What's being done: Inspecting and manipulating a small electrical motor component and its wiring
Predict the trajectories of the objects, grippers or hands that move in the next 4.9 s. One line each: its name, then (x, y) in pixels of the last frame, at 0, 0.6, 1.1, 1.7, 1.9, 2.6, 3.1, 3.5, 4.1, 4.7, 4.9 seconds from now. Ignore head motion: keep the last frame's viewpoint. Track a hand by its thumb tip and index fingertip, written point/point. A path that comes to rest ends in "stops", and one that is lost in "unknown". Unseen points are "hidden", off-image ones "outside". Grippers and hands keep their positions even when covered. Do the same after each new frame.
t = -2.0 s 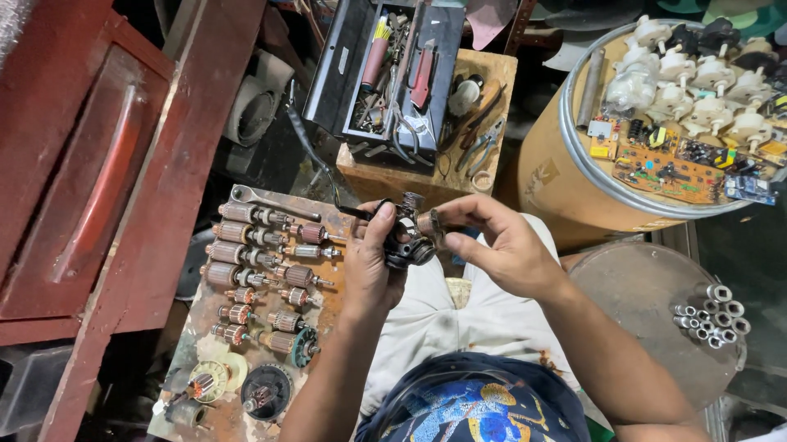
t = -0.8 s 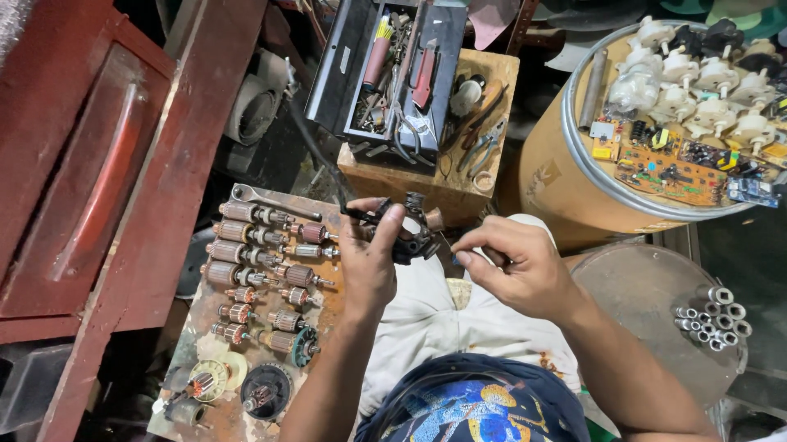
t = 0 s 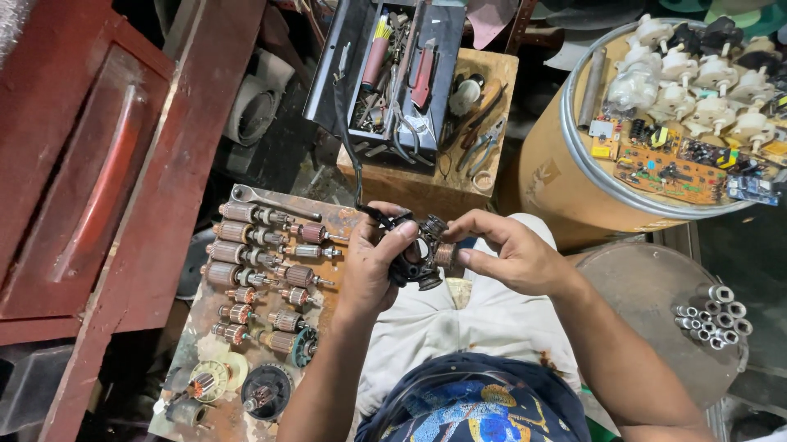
black motor stator with copper coil and cable: (418, 249) (402, 228) (420, 251) (404, 240) (415, 246) (407, 242) (401, 229) (404, 234) (397, 229) (404, 231) (407, 233)
left hand: (408, 225)/(400, 214) (384, 207)/(373, 200) (417, 230)/(402, 216) (388, 214)/(379, 208) (408, 223)/(393, 214) (395, 217)/(385, 210) (383, 207)/(373, 202) (384, 211)/(374, 205) (371, 205)/(366, 203) (379, 207)/(379, 210) (382, 207)/(384, 213)
right hand: (463, 255)/(445, 238) (463, 274)/(462, 277) (506, 174)/(495, 183) (469, 219)/(458, 224) (487, 195)/(474, 198) (472, 202)/(461, 202) (469, 257)/(462, 261) (472, 223)/(468, 219) (472, 209)/(471, 204) (438, 233)/(435, 225) (442, 229)/(438, 221)

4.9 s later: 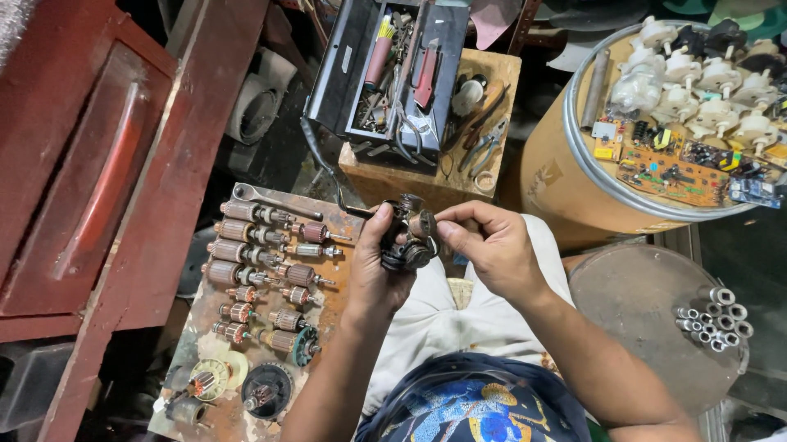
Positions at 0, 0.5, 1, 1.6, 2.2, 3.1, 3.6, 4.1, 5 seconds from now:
black motor stator with copper coil and cable: (406, 233) (397, 227) (414, 247) (398, 235) (398, 226) (396, 228) (410, 244) (392, 233) (407, 238)
left hand: (382, 208)/(383, 213) (375, 202)/(368, 202) (410, 225)/(395, 214) (376, 210)/(366, 206) (380, 206)/(369, 204) (377, 204)/(366, 203) (398, 219)/(387, 214) (368, 205)/(367, 208) (387, 207)/(387, 209)
right hand: (441, 230)/(437, 222) (450, 264)/(447, 268) (500, 178)/(492, 180) (461, 222)/(455, 226) (482, 244)/(474, 246) (474, 257)/(467, 264) (462, 204)/(461, 197) (488, 201)/(487, 198) (439, 247)/(439, 240)

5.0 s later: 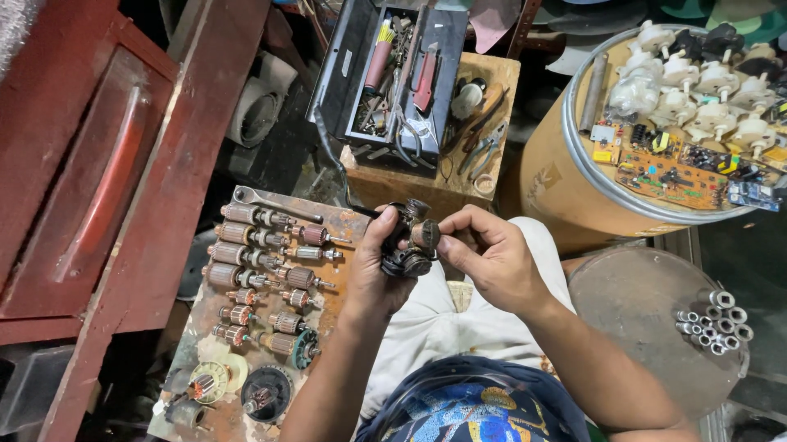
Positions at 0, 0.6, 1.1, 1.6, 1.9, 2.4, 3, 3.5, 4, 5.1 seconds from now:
left hand: (388, 208)/(388, 210) (399, 220)/(392, 214) (385, 211)/(380, 211) (402, 216)/(387, 211) (393, 211)/(382, 207) (398, 213)/(382, 210) (417, 225)/(399, 216) (399, 218)/(387, 214) (391, 212)/(380, 210) (412, 226)/(399, 220)
right hand: (439, 248)/(439, 241) (452, 227)/(448, 219) (479, 260)/(475, 258) (479, 249)/(476, 248) (463, 252)/(458, 250) (489, 252)/(484, 248) (485, 204)/(481, 200) (463, 226)/(457, 223) (479, 282)/(472, 279) (474, 190)/(470, 188)

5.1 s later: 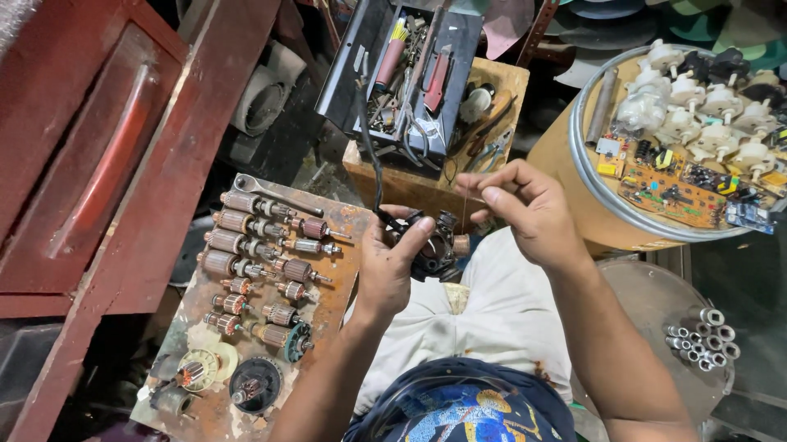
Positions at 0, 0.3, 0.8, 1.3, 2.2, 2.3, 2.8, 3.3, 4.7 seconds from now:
black motor stator with copper coil and cable: (429, 244) (416, 230) (427, 243) (424, 240) (412, 226) (412, 226) (412, 225) (416, 226) (422, 231)
left hand: (425, 223)/(411, 216) (407, 207)/(395, 204) (425, 223)/(411, 215) (416, 216)/(401, 211) (398, 203)/(384, 201) (397, 203)/(384, 203) (397, 201)/(385, 202) (398, 202)/(388, 201) (411, 208)/(398, 206)
right hand: (490, 190)/(486, 188) (496, 275)/(491, 268) (505, 186)/(499, 184) (478, 236)/(470, 231) (483, 234)/(490, 234) (482, 232)/(498, 234) (476, 239)/(492, 211) (464, 242)/(460, 212) (481, 222)/(475, 217)

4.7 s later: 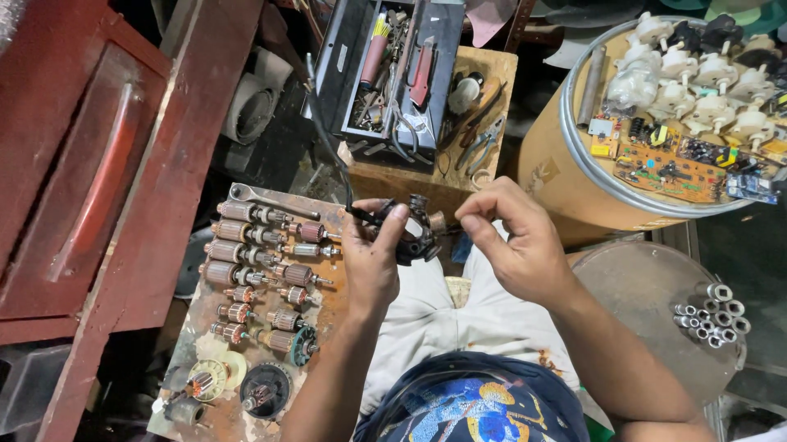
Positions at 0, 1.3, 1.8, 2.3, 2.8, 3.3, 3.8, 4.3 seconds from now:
black motor stator with copper coil and cable: (411, 230) (416, 244) (405, 230) (407, 231) (421, 243) (415, 241) (404, 229) (412, 236)
left hand: (398, 208)/(385, 206) (406, 219)/(393, 214) (390, 208)/(377, 204) (394, 208)/(379, 206) (416, 224)/(400, 217) (404, 213)/(392, 210) (389, 208)/(375, 207) (407, 213)/(391, 210)
right hand: (465, 218)/(458, 213) (467, 200)/(459, 197) (471, 255)/(462, 254) (489, 233)/(481, 229) (481, 178)/(473, 177) (461, 220)/(452, 219) (478, 270)/(471, 270) (492, 199)/(484, 194)

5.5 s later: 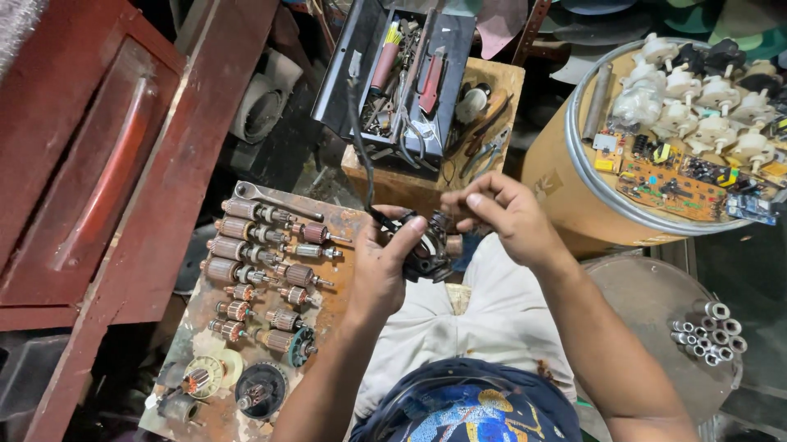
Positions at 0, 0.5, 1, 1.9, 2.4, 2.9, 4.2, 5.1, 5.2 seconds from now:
black motor stator with copper coil and cable: (423, 247) (405, 229) (418, 242) (419, 239) (420, 237) (412, 235) (417, 231) (444, 229) (448, 231)
left hand: (419, 222)/(405, 214) (393, 203)/(384, 203) (413, 221)/(399, 216) (420, 218)/(404, 216) (420, 217)/(402, 212) (400, 215)/(389, 212) (417, 237)/(390, 218) (438, 247)/(424, 223) (449, 252)/(429, 217)
right hand: (472, 196)/(465, 193) (468, 266)/(461, 263) (468, 226)/(474, 206) (483, 220)/(488, 201) (476, 228)/(480, 224) (484, 253)/(477, 259) (449, 229)/(452, 223) (471, 218)/(464, 201) (478, 226)/(474, 204)

